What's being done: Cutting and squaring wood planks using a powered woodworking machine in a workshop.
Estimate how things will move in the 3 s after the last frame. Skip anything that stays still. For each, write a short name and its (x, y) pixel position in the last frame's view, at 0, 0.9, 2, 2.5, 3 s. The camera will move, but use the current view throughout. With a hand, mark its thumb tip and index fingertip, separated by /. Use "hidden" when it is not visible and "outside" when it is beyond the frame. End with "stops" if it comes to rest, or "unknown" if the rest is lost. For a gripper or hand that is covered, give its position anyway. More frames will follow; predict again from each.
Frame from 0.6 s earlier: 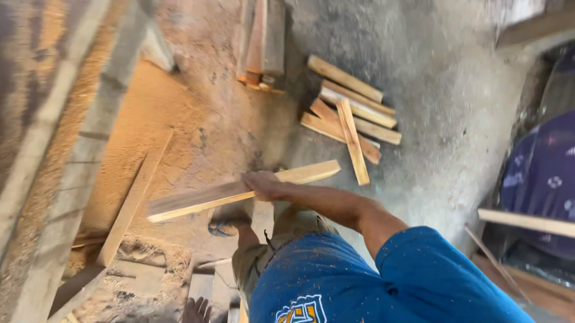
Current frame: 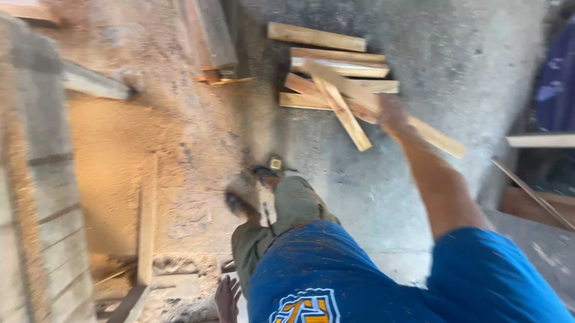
long pale wooden plank: (385, 109) (385, 75) hidden hidden hidden
left hand: (226, 273)/(229, 270) outside/(1, 244) outside outside outside
right hand: (382, 106)/(380, 94) (239, 102)/(242, 103) outside outside outside

